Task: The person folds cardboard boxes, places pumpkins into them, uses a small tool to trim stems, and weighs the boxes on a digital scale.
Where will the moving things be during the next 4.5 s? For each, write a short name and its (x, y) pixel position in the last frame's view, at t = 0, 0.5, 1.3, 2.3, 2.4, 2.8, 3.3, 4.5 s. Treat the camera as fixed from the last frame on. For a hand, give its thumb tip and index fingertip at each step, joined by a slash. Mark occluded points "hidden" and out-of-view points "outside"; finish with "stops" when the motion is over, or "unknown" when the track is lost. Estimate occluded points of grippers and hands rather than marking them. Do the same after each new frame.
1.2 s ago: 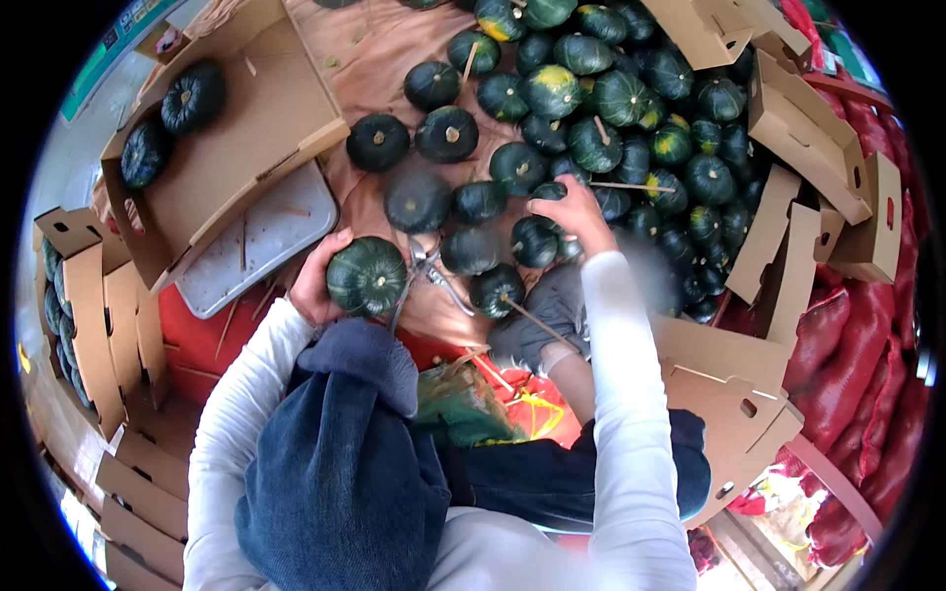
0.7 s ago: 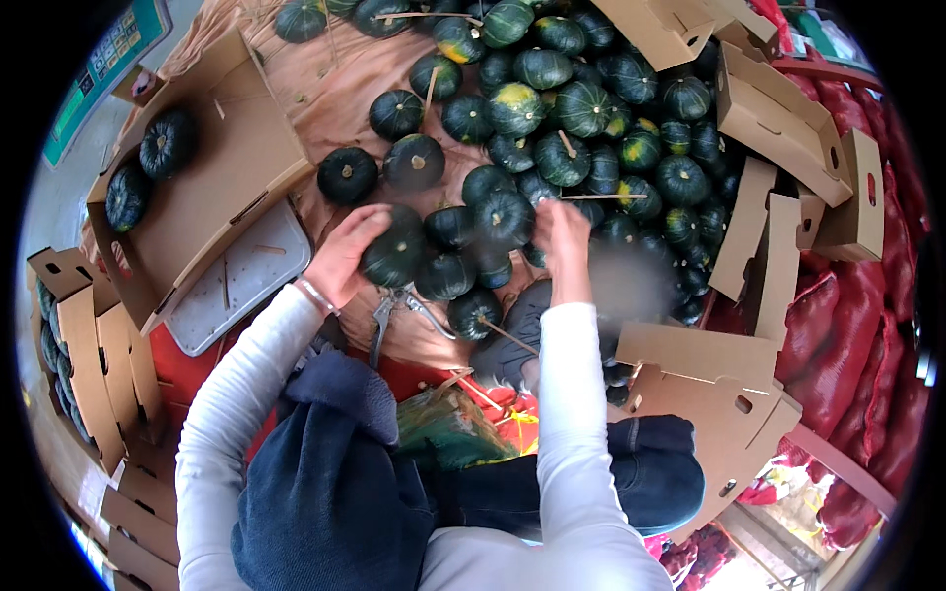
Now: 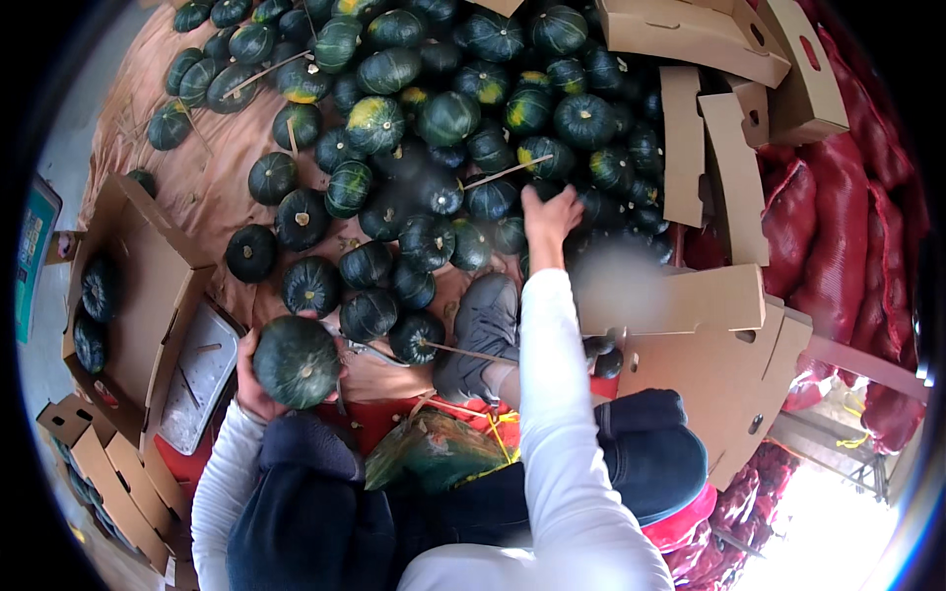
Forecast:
dark green pumpkin: (296, 361) (257, 368) (126, 375) (134, 404) stops
dark green pumpkin with small yellow spot: (448, 118) (437, 146) (130, 332) (141, 356) stops
green pumpkin with yellow patch: hidden hidden hidden (197, 361) (221, 384) (102, 324) (123, 249) (123, 249)
dark green pumpkin with short stem: hidden hidden hidden (409, 13) (421, 20) (182, 251) (155, 294) (167, 304)
metal pruning shears: (332, 350) (332, 350) (332, 350) (332, 350) (332, 350) (332, 350) (347, 343) (238, 282)
left hand: (247, 323)/(310, 313) (205, 358)/(255, 327) (145, 384)/(110, 359) (138, 340)/(196, 294) (164, 356)/(205, 324) (101, 322)/(84, 315) (107, 351)/(96, 341) (191, 320)/(165, 247)
right hand: (526, 190)/(570, 188) (458, 163)/(482, 120) (140, 355)/(116, 320) (394, 54)/(389, 16) (395, 40)/(414, 13) (180, 280)/(171, 216) (358, 379)/(370, 364) (325, 302)/(253, 249)

